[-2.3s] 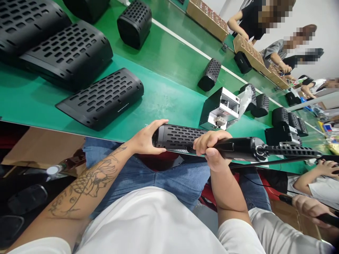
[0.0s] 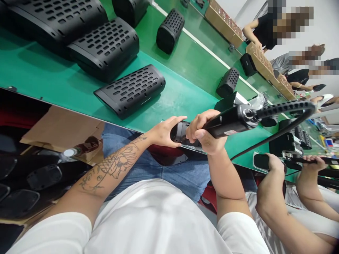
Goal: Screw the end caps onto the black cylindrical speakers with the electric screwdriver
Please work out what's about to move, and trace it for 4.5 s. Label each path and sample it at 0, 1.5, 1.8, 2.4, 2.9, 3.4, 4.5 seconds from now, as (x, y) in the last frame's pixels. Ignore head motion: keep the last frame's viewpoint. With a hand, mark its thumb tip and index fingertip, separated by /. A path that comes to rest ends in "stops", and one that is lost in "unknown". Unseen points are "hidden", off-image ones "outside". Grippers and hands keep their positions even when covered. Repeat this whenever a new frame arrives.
black electric screwdriver: (228, 122) (272, 123) (292, 151) (271, 149) (265, 146) (280, 123) (269, 122)
left hand: (179, 145)/(186, 119) (190, 146)/(202, 126) (191, 143)/(201, 122) (193, 143)/(201, 122) (193, 143)/(201, 123) (195, 144)/(203, 125) (176, 140)/(177, 114)
right hand: (193, 136)/(198, 129) (272, 112)/(261, 119) (284, 144)/(270, 141) (248, 143)/(246, 145) (246, 147)/(243, 146) (283, 113)/(270, 118) (270, 111)/(259, 117)

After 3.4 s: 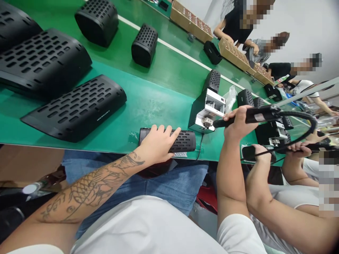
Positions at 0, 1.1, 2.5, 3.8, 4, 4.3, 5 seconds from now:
black electric screwdriver: (248, 116) (239, 117) (241, 227) (227, 227) (234, 203) (223, 161) (203, 151)
left hand: (172, 152)/(178, 130) (150, 152)/(147, 124) (169, 157)/(170, 158) (169, 166)/(171, 158) (166, 176)/(170, 165) (149, 159)/(146, 129) (150, 157)/(152, 130)
right hand: (247, 107)/(240, 112) (236, 106)/(231, 113) outside/(243, 248) outside/(229, 241) (239, 221)/(229, 194) (206, 159)/(205, 154) (171, 158)/(184, 153)

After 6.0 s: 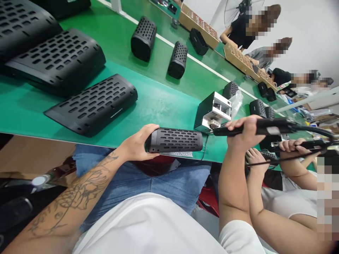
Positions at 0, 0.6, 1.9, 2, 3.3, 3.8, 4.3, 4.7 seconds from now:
black electric screwdriver: (254, 128) (188, 145) (253, 126) (248, 122) (243, 139) (250, 149) (260, 165) (272, 183)
black cylindrical speaker: (174, 141) (166, 143) (172, 151) (174, 151) (204, 72) (213, 76) (225, 83) (225, 83)
left hand: (158, 152)/(160, 127) (160, 154)/(162, 127) (167, 172)/(154, 152) (168, 171)/(155, 154) (192, 94)/(183, 69) (210, 91)/(205, 79) (197, 134)/(199, 133) (185, 149)/(186, 151)
right hand: (255, 116)/(246, 122) (161, 160)/(170, 146) (258, 112)/(247, 117) (251, 110)/(243, 115) (248, 140)/(240, 135) unknown

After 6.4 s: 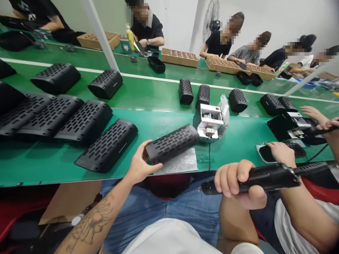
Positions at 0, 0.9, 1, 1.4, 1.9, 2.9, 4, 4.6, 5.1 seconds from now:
black electric screwdriver: (252, 180) (238, 166) (235, 161) (224, 159) (224, 160) (227, 161) (202, 163) (230, 122) (183, 175)
black cylindrical speaker: (172, 145) (175, 160) stops
left hand: (162, 162)/(152, 142) (160, 178)/(159, 151) (161, 178)/(159, 151) (161, 177)/(159, 152) (160, 176)/(159, 152) (163, 177)/(159, 152) (164, 177)/(160, 152) (165, 177)/(161, 152) (167, 178)/(162, 150)
right hand: (265, 196)/(242, 180) (223, 168)/(222, 163) (223, 165)/(222, 161) (205, 166)/(210, 162) (214, 170)/(215, 163) (226, 163)/(217, 155) (187, 175)/(193, 166) (222, 114)/(223, 120) (166, 187)/(178, 170)

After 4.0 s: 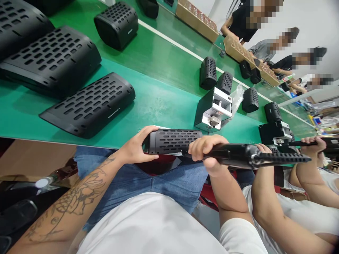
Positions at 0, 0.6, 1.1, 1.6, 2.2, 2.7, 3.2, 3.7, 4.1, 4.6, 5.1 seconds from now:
black electric screwdriver: (228, 153) (248, 116) (224, 166) (192, 162) (185, 159) (261, 123) (250, 117) (264, 150) (248, 150) (270, 175) (257, 186)
left hand: (158, 154)/(159, 129) (159, 155)/(159, 128) (161, 157)/(162, 127) (162, 157)/(163, 127) (163, 157)/(162, 126) (167, 175)/(161, 161) (176, 156)/(190, 137) (177, 151)/(186, 129) (177, 151)/(187, 129) (192, 160)/(200, 147) (191, 174)/(193, 168)
right hand: (210, 163)/(209, 153) (245, 104)/(239, 112) (202, 177)/(202, 156) (157, 176)/(173, 161) (147, 182)/(167, 161) (266, 111)/(253, 113) (249, 107)/(241, 111) (266, 150)/(250, 142) (232, 148)/(228, 145) (323, 207)/(287, 177) (312, 233)/(261, 189)

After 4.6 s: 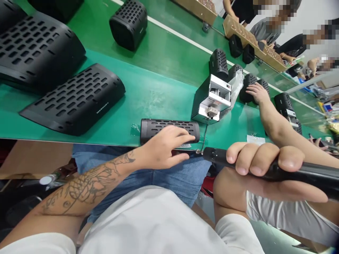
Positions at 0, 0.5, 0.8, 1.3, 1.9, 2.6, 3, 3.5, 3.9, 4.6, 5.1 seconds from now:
black electric screwdriver: (268, 167) (251, 179) (250, 193) (235, 217) (249, 199) (243, 143) (238, 139) (253, 100) (260, 117) (214, 136) (215, 133)
left hand: (187, 153)/(195, 140) (185, 168)/(187, 161) (179, 154)/(178, 160) (175, 152)/(177, 160) (173, 163)/(177, 157) (152, 145)/(151, 118) (152, 144)/(151, 119) (151, 145)/(149, 119) (153, 146)/(150, 118) stops
right hand: (330, 203)/(287, 168) (314, 234)/(256, 182) (252, 155)/(245, 151) (191, 206)/(211, 198) (261, 120)/(269, 121) (226, 140)/(226, 140) (216, 143)/(220, 141) (256, 86)/(245, 96) (263, 106)/(250, 111) (184, 144)/(193, 139) (188, 147)/(193, 136)

